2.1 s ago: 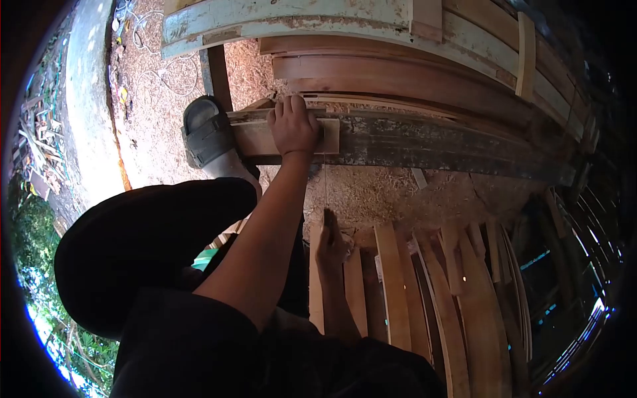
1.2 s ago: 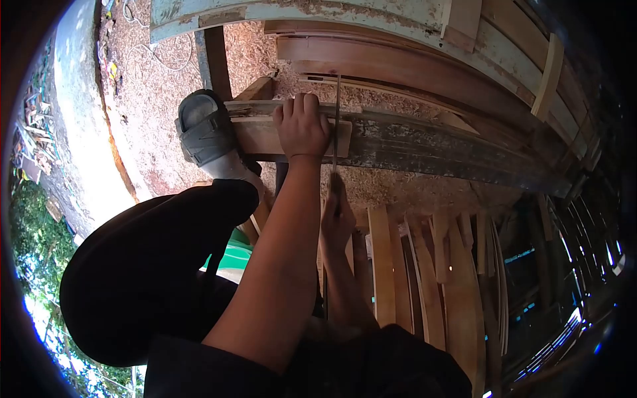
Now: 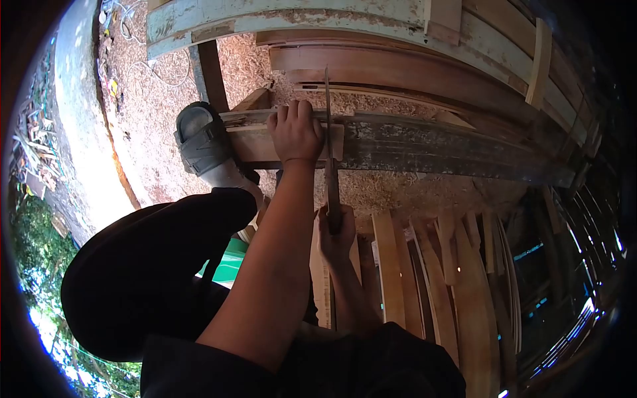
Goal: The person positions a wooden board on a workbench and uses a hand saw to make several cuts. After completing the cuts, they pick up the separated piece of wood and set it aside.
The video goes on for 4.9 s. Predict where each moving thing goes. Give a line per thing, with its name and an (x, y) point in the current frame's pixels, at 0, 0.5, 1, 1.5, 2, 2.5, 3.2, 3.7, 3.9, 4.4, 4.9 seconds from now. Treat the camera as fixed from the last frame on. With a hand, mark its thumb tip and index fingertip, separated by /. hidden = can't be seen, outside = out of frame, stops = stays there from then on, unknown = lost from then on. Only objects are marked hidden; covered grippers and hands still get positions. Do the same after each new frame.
hand saw: (329, 154) (329, 173) (328, 179) (329, 161) (331, 140) (331, 163) (329, 150) (329, 179) (329, 169) (328, 160) (325, 184)
right hand: (321, 210)/(325, 209) (331, 224)/(324, 248) (329, 230)/(350, 208) (329, 216)/(338, 193) (334, 195)/(336, 180) (328, 217)/(337, 200) (328, 195)/(337, 179) (327, 218)/(337, 197) (328, 203)/(340, 183) (327, 200)/(338, 182) (325, 224)/(331, 207)

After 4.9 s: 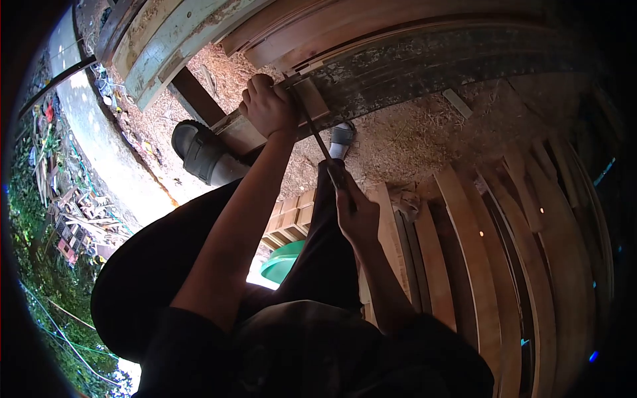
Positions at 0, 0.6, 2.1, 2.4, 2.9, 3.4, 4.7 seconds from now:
hand saw: (320, 144) (316, 134) (322, 147) (324, 148) (328, 150) (310, 120) (371, 156)
left hand: (277, 84)/(270, 83) (275, 85)/(266, 83) (274, 84)/(265, 81) (275, 87)/(265, 84) (280, 89)/(270, 87) (277, 88)/(264, 84) (294, 98)/(276, 83)
right hand: (336, 188)/(339, 168) (327, 173)/(334, 150) (343, 194)/(348, 175) (340, 192)/(347, 173) (344, 188)/(350, 168) (329, 168)/(333, 149) (381, 201)/(388, 176)

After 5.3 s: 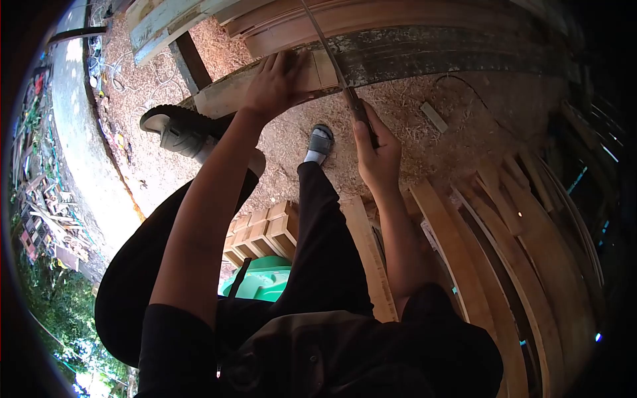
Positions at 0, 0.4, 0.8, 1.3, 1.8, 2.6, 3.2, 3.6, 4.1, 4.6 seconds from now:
hand saw: (341, 80) (356, 53) (351, 29) (344, 31) (366, 36) (363, 37) (354, 69) (344, 69) (354, 72) (338, 84)
short light wooden board: (264, 85) (265, 71) (268, 70) (263, 68) (266, 62) (266, 67) (265, 70) (266, 78) (274, 75) (278, 73)
left hand: (313, 93)/(307, 48) (310, 64)/(307, 40) (312, 66)/(307, 41) (312, 58)/(300, 46) (306, 47)/(285, 48) (312, 60)/(301, 45) (313, 68)/(301, 50) (319, 83)/(308, 45) (324, 76)/(312, 36) (308, 29)/(294, 27)
right hand: (356, 124)/(361, 104) (367, 103)/(367, 83) (338, 70)/(341, 40) (338, 79)/(335, 57) (364, 82)/(364, 65) (357, 100)/(366, 68) (356, 141)/(371, 97) (350, 136)/(358, 92) (348, 127)/(370, 91) (336, 145)/(354, 110)

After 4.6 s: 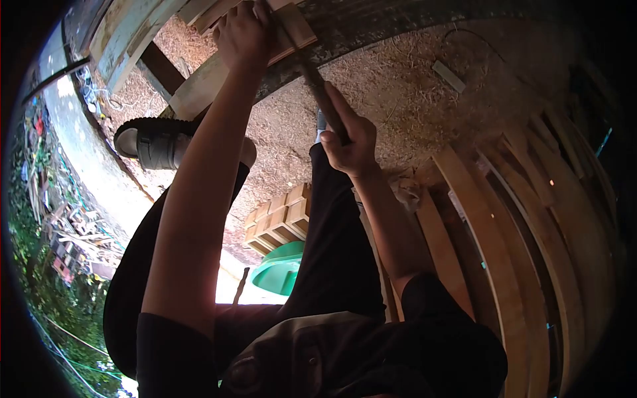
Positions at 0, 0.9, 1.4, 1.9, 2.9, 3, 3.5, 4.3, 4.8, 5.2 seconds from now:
hand saw: (302, 60) (302, 58) (299, 51) (299, 46) (306, 53) (303, 47) (310, 54) (315, 59) (378, 76) outside
short light wooden board: (242, 62) (246, 55) (241, 56) (242, 54) (237, 45) (233, 40) (232, 53) (226, 61) (225, 64) (217, 37)
left hand: (260, 5)/(248, 7) (263, 3)/(254, 25) (257, 8)/(253, 31) (252, 10)/(253, 32) (243, 5)/(248, 23) outside/(239, 13) (243, 9)/(248, 27) (240, 8)/(248, 25) (241, 3)/(251, 22) outside
right hand: (314, 134)/(329, 87) (324, 117)/(331, 82) (324, 100)/(329, 73) (329, 89)/(333, 70) (344, 102)/(353, 79) (337, 98)/(346, 76) (334, 90)/(340, 61) (336, 94)/(343, 74) (388, 127)/(389, 109) (371, 65)/(370, 40)

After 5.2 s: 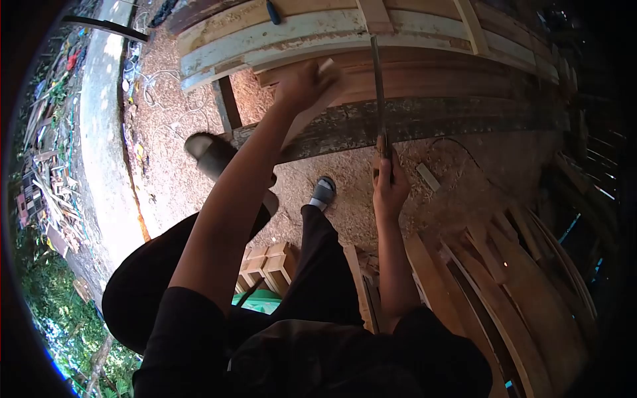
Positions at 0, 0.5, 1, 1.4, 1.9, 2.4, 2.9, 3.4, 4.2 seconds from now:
hand saw: (381, 119) (334, 106) (270, 116) (262, 104) (261, 72) (255, 96) (260, 92) (262, 90) (266, 94)
short light wooden board: (304, 109) (315, 126) (287, 137) (272, 131) (282, 126) (278, 139) (280, 135) (279, 132) (284, 136)
left hand: (336, 79)/(316, 74) (271, 136)/(274, 133) (249, 152)/(255, 147) (219, 126)/(218, 126) (229, 120)/(227, 119) (229, 126)/(223, 123) (224, 127)/(215, 124) (225, 129)/(220, 122) (248, 166)/(250, 158)
right hand: (383, 159)/(385, 146) (342, 141)/(350, 124) (286, 145)/(290, 128) (269, 125)/(278, 111) (273, 99)/(272, 78) (271, 119)/(262, 103) (273, 117)/(267, 100) stops

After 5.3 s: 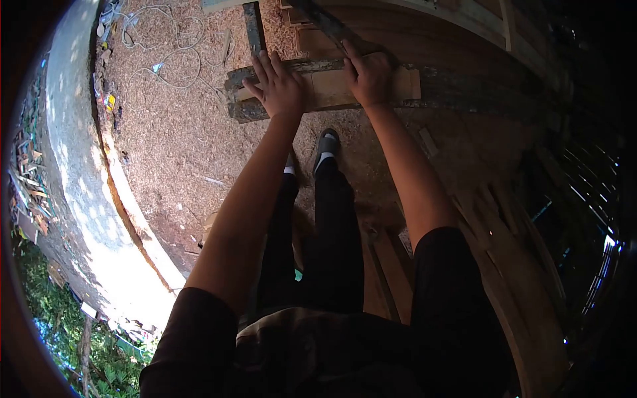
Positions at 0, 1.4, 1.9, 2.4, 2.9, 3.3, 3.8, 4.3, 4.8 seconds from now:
hand saw: (343, 36) (325, 92) (323, 94) (320, 95) (318, 97) (316, 93) (318, 102) (317, 114) (317, 73)
left hand: (289, 68)/(273, 54) (287, 54)/(273, 46) (285, 46)/(280, 52) (286, 46)/(282, 48) stops
right hand: (347, 60)/(344, 41) (331, 132)/(332, 116) (325, 134)/(327, 121) (321, 134)/(327, 122) (321, 128)/(325, 114) (320, 124)/(321, 113) (320, 133)/(323, 120) (319, 147)/(323, 133) (316, 107)/(317, 103)

